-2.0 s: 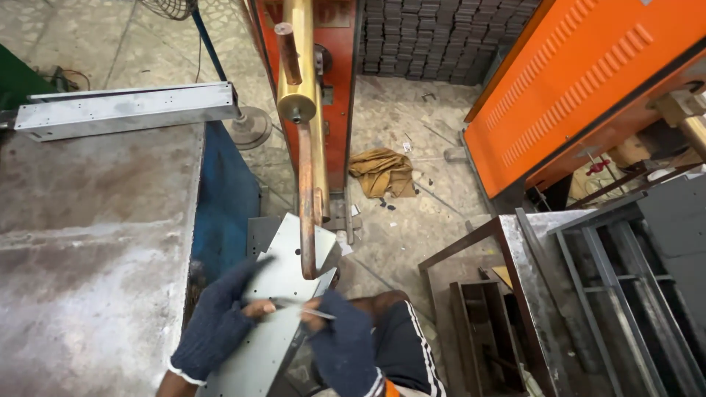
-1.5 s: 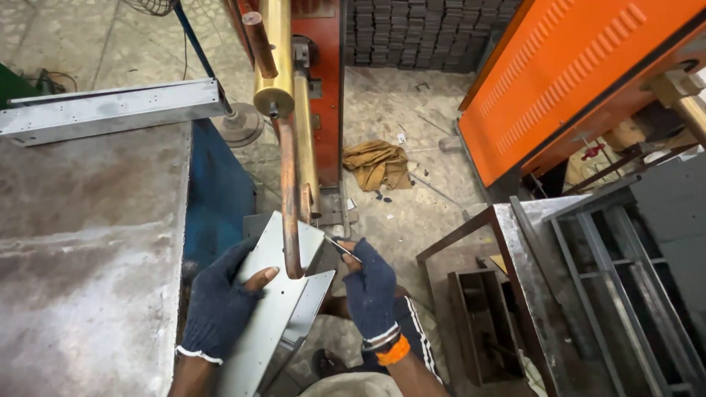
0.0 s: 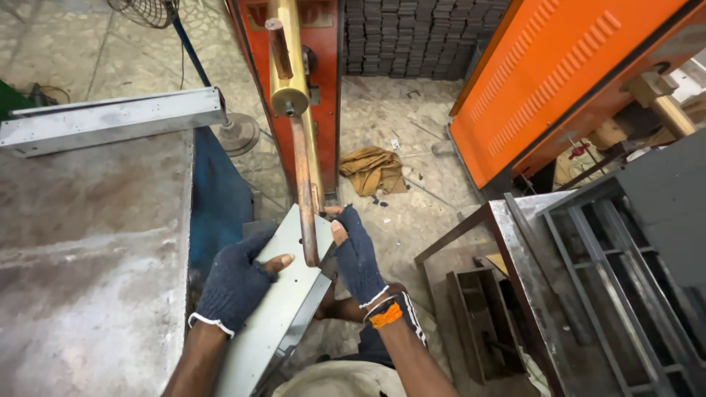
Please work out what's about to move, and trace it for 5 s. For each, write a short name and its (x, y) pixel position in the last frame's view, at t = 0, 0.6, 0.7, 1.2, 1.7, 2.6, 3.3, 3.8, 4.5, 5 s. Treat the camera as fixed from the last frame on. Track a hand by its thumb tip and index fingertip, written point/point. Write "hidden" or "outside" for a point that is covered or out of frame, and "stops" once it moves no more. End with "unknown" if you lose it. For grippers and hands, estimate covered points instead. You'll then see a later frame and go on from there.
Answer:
grey sheet-metal frame: (276, 309) (285, 310) (280, 310) (275, 324) (270, 332) (274, 316) (271, 320) (269, 325) stops
small flat metal strip: (334, 216) (351, 221) (349, 223) hidden hidden (345, 221) (338, 234) (337, 226) (337, 230) (344, 228)
left hand: (292, 260)/(278, 237) (292, 262)/(279, 239) (292, 260)/(278, 238) (287, 267)/(278, 244) (283, 271)/(272, 248) (283, 267)/(272, 245) (285, 264)/(274, 252) stops
right hand: (336, 222)/(328, 213) (336, 260)/(339, 231) (326, 270)/(335, 227) (317, 267)/(332, 235) (311, 276)/(329, 236) (332, 250)/(330, 236) (332, 244)/(325, 234) (335, 240)/(326, 230) (331, 239)/(325, 228) (313, 280)/(325, 234)

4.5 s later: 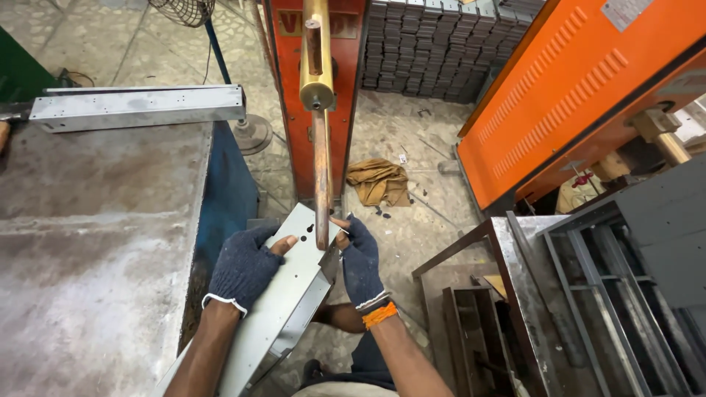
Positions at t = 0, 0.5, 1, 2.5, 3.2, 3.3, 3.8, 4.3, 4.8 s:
grey sheet-metal frame: (270, 307) (268, 303) (265, 308) (256, 305) (253, 309) (253, 311) (257, 310) (254, 298) (259, 300)
left hand: (295, 237)/(285, 235) (293, 238)/(283, 236) (293, 238)/(284, 231) (311, 228)/(293, 226) (311, 229)/(294, 231) (310, 228)/(292, 231) (303, 221)/(293, 228) (305, 205)/(292, 217) (306, 214)/(293, 219)
right hand: (337, 231)/(332, 221) (318, 265)/(333, 223) (310, 262)/(334, 227) (335, 239)/(331, 232) (363, 235)/(332, 232) (364, 233)/(331, 234) (338, 270)/(349, 231) (352, 261)/(350, 217) (353, 249)/(354, 218)

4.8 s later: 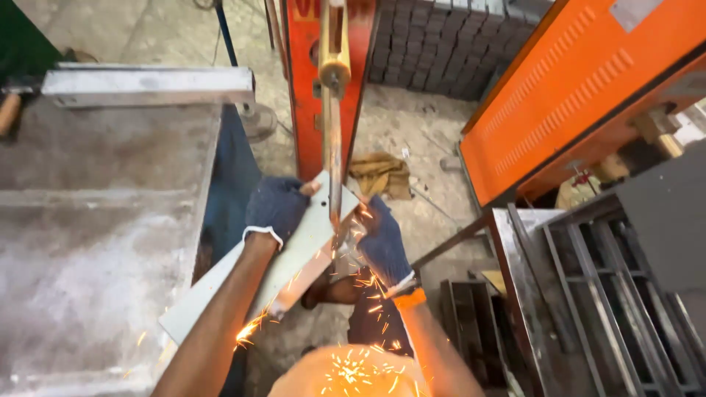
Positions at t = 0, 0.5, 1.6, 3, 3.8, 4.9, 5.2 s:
grey sheet-metal frame: (270, 270) (245, 257) (253, 270) outside (376, 371) outside outside
small flat metal strip: (351, 207) (349, 208) (350, 232) (389, 293) hidden (536, 273) (596, 301)
left hand: (318, 188)/(304, 194) (304, 177)/(285, 198) (297, 181)/(285, 207) (322, 270)/(307, 293) (477, 361)/(457, 357) (542, 293)/(533, 312) (624, 324)/(610, 337)
right hand: (361, 227)/(362, 197) (343, 256)/(346, 214) (346, 262)/(344, 221) (388, 302)/(385, 298) (525, 389)/(521, 376) outside outside

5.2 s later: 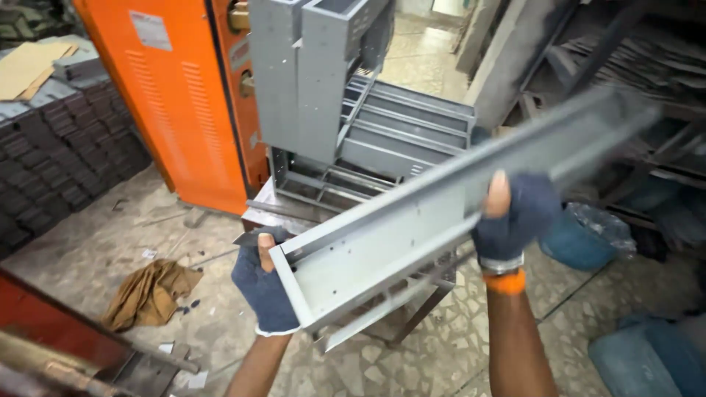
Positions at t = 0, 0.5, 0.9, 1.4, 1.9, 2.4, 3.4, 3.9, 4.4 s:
grey sheet-metal frame: (425, 237) (399, 147) (389, 111) (379, 99) (360, 91) (357, 89) (353, 94) (357, 145) (357, 145)
small flat metal strip: (249, 238) (310, 128) (334, 60) (336, 66) (320, 92) (285, 105) (277, 150) (202, 305) outside
left hand: (267, 234)/(284, 241) (313, 126)/(325, 141) (343, 53)/(349, 67) (343, 65)/(342, 77) (327, 84)/(321, 84) (287, 103)/(292, 110) (280, 139)/(281, 147) (200, 290)/(206, 300) outside
right hand: (495, 178)/(497, 205) outside/(470, 32) (438, 101)/(430, 90) (396, 118)/(386, 135) (377, 98)/(368, 123) (373, 96)/(364, 119) (330, 153)/(339, 148) (217, 286)/(222, 284) outside

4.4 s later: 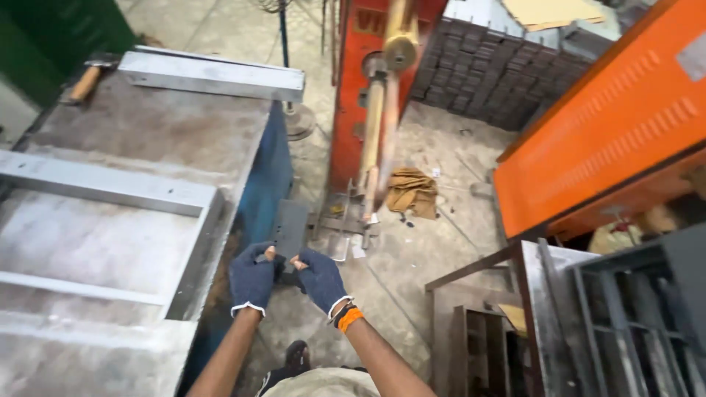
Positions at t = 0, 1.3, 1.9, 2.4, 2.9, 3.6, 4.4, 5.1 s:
grey sheet-metal frame: (105, 237) (227, 286) (412, 328) (495, 322) (480, 310) (415, 290) (395, 267) (390, 263)
small flat metal strip: (265, 257) (324, 291) (457, 296) (423, 294) hidden hidden hidden hidden
left hand: (273, 248)/(273, 251) (332, 285)/(322, 283) (469, 299)/(451, 287) (445, 284)/(438, 286) (433, 288)/(425, 281) (387, 297)/(397, 275) (344, 215)/(347, 205) (371, 228)/(361, 200)
right hand: (297, 263)/(295, 266) (342, 274)/(329, 291) (468, 293)/(455, 297) (461, 282)/(450, 284) (429, 272)/(423, 264) (377, 277)/(413, 210) (381, 270)/(411, 210) (368, 257)/(411, 222)

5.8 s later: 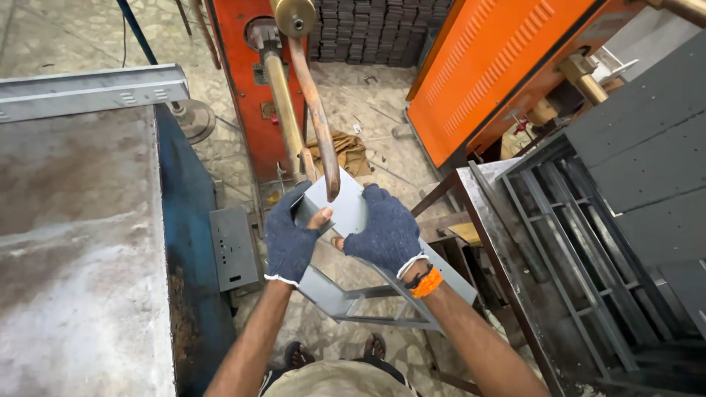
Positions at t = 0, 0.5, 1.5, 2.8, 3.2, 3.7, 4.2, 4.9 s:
grey sheet-metal frame: (370, 251) (370, 246) (367, 249) (381, 253) (382, 246) (384, 242) stops
left hand: (331, 211)/(310, 189) (328, 209)/(290, 163) (307, 199)/(300, 180) (305, 197)/(301, 188) (307, 199)/(307, 187) (307, 193)/(307, 183) (333, 228)/(305, 190) (331, 219)/(304, 195)
right hand: (337, 243)/(367, 186) (340, 243)/(367, 187) (339, 243)/(367, 188) (343, 240)/(370, 178) (344, 239)/(372, 174) (343, 236)/(371, 175) (343, 237)/(372, 176) (353, 240)/(361, 174)

